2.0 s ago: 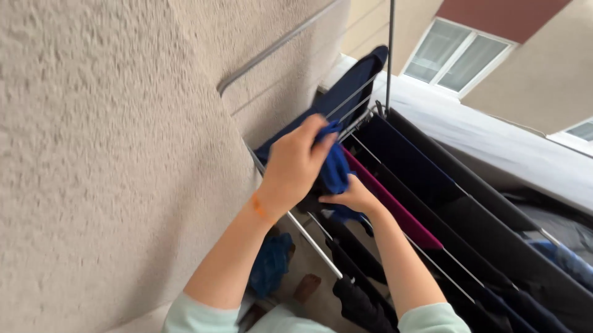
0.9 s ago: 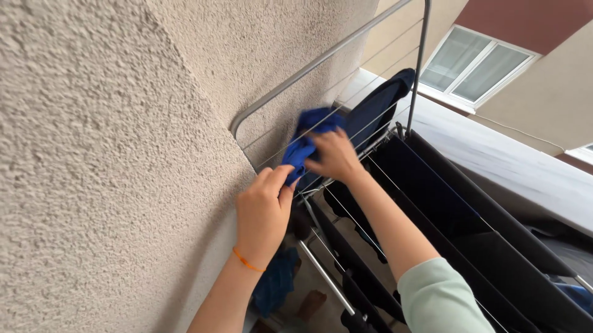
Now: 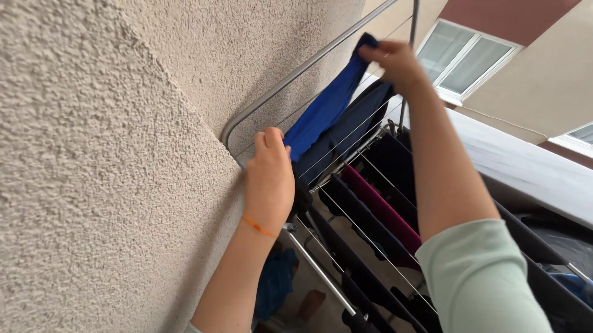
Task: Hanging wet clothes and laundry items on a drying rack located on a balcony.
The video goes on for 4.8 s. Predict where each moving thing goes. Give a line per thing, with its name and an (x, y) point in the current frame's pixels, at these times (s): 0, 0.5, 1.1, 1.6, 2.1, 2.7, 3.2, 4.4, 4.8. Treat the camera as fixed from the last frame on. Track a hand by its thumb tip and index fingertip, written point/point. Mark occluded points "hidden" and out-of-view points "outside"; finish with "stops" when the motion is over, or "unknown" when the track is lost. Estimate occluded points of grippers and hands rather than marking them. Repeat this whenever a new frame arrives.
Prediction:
royal blue garment: (326, 106) (322, 120) (307, 144) (320, 101) (310, 120) (324, 121) (325, 127) stops
black underwear: (361, 324) (361, 324) (361, 324) (361, 324) (361, 324) (361, 324) (361, 324) (390, 297) (399, 302)
left hand: (293, 145)/(280, 136) (282, 133)/(277, 124) (284, 158)/(268, 138) (283, 155)/(263, 140) (276, 154)/(267, 142) (282, 157)/(282, 145) (383, 227)/(380, 216) (384, 321)/(406, 314) outside
right hand: (361, 54)/(365, 58) (367, 73)/(363, 77) (342, 118)/(341, 112) (378, 47)/(376, 43) (343, 99)/(343, 78) (350, 72)/(360, 52) (365, 241)/(355, 225) outside outside

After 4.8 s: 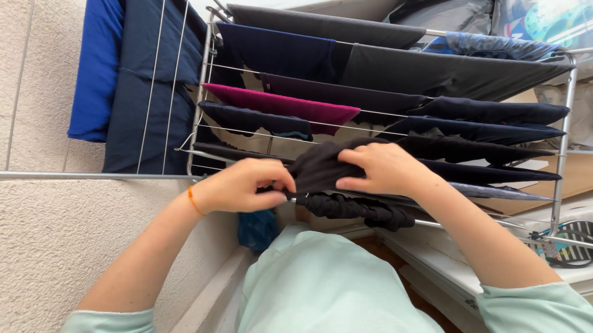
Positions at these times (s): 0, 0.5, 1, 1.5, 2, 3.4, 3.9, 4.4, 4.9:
black underwear: (322, 166) (332, 170) (318, 174) (342, 199) (343, 189) (338, 164) (323, 189) (371, 115) (350, 137)
left hand: (282, 197)/(292, 188) (297, 181)/(297, 172) (318, 186)/(324, 152) (339, 210)/(345, 195) (321, 213)/(301, 218) (284, 151)/(278, 143) (282, 152)/(279, 146) (310, 133)/(320, 111) (311, 151)/(313, 148)
right hand: (338, 184)/(344, 161) (356, 180)/(360, 169) (316, 217)/(317, 199) (345, 202)/(356, 217) (352, 228)/(353, 204) (361, 223)/(375, 193) (368, 226)/(389, 213) (419, 149)/(424, 142) (373, 161)/(376, 160)

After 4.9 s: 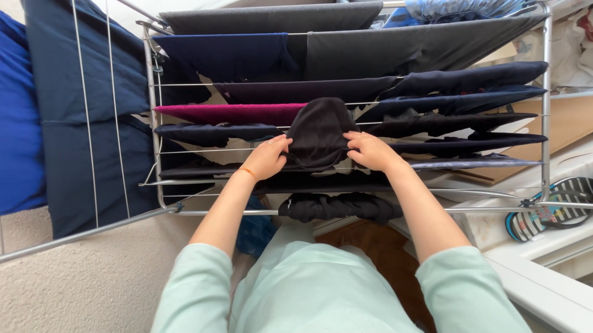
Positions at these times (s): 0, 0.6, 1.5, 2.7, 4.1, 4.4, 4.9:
black underwear: (321, 134) (328, 131) (324, 122) (324, 122) hidden hidden hidden
black shorts: (338, 207) (338, 207) (340, 203) (364, 320) outside outside outside
left hand: (283, 158)/(285, 153) (282, 124)/(282, 119) (294, 173)/(284, 177) (318, 281)/(326, 275) outside outside outside
right hand: (350, 155)/(354, 153) (369, 127)/(374, 126) (374, 169)/(390, 181) (396, 292)/(389, 280) (178, 139)/(133, 117) (55, 60)/(21, 23) (31, 101)/outside

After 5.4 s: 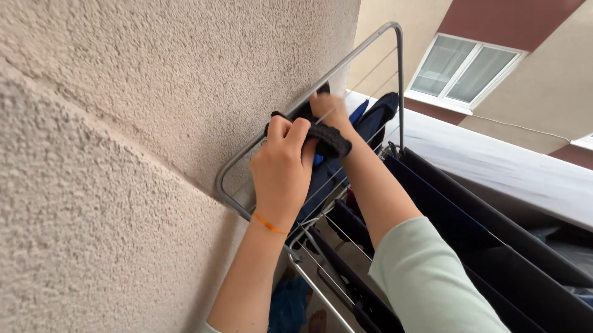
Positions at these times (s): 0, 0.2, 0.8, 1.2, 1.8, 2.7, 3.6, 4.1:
black shorts: (315, 130) (311, 129) (319, 93) (327, 119) (306, 138) (312, 136) (320, 132) (327, 118)
left hand: (316, 140)/(307, 133) (304, 125)/(299, 116) (266, 112)/(266, 85) (278, 163)/(272, 143) (271, 164)/(251, 143) (297, 182)/(278, 178) (285, 193)/(258, 166) (284, 193)/(258, 167)
right hand: (317, 102)/(319, 105) (325, 134)/(323, 127) (390, 39)/(374, 31) (384, 61)/(382, 55) (342, 83)/(340, 86) (349, 89)/(352, 69) (360, 72)/(377, 80) (386, 45)/(383, 52)

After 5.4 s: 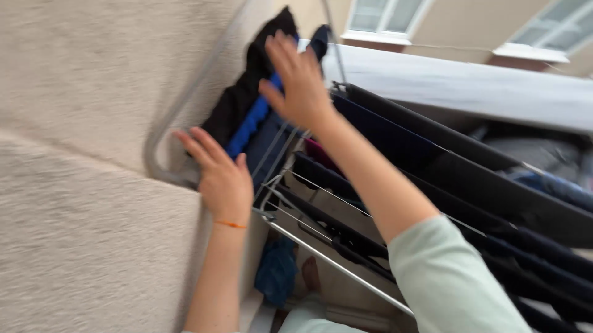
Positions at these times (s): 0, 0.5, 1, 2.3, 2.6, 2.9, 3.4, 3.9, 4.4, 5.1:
left hand: (245, 155)/(193, 130) (420, 309)/(413, 257) outside unknown
right hand: (264, 91)/(272, 48) (420, 311)/(439, 287) outside outside outside outside outside outside outside outside

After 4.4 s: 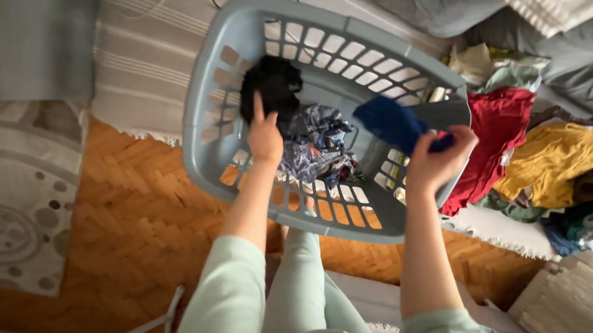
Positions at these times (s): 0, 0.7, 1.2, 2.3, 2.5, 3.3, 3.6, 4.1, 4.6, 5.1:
small blue underwear: (397, 125) (355, 152) (444, 120) outside outside outside outside outside outside outside
bunch of colorful patterned underwear: (335, 166) (329, 172) (401, 138) outside outside outside outside outside outside outside
black strappy garment: (271, 85) (222, 145) (439, 279) hidden hidden hidden hidden hidden hidden hidden
small black garment: hidden (275, 128) (241, 133) (486, 250) outside outside outside outside outside outside
left hand: (274, 125)/(275, 115) (202, 134)/(186, 147) (266, 130)/(271, 118) (520, 242)/(513, 172) outside outside outside outside outside outside
right hand: (430, 135)/(445, 130) (338, 174)/(345, 167) (455, 140)/(461, 144) outside outside outside outside outside outside outside

